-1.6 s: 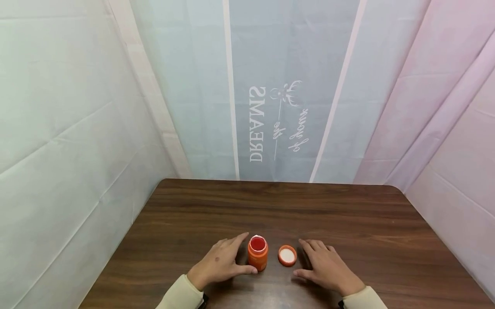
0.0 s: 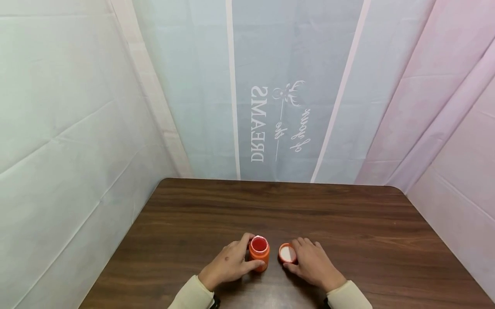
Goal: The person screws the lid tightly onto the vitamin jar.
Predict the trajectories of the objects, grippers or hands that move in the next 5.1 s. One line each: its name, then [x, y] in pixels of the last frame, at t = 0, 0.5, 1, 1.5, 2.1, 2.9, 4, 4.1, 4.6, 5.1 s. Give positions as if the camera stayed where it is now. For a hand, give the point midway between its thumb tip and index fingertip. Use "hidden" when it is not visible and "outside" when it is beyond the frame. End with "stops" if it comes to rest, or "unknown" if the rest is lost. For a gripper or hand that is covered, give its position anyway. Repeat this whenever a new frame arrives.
left hand: [264, 254] [266, 253] [269, 255] [272, 257] [280, 257] stops
right hand: [291, 259] [292, 253] [288, 249] [286, 253] [283, 254] [280, 256] [278, 257] [280, 260] [281, 257] [280, 262]

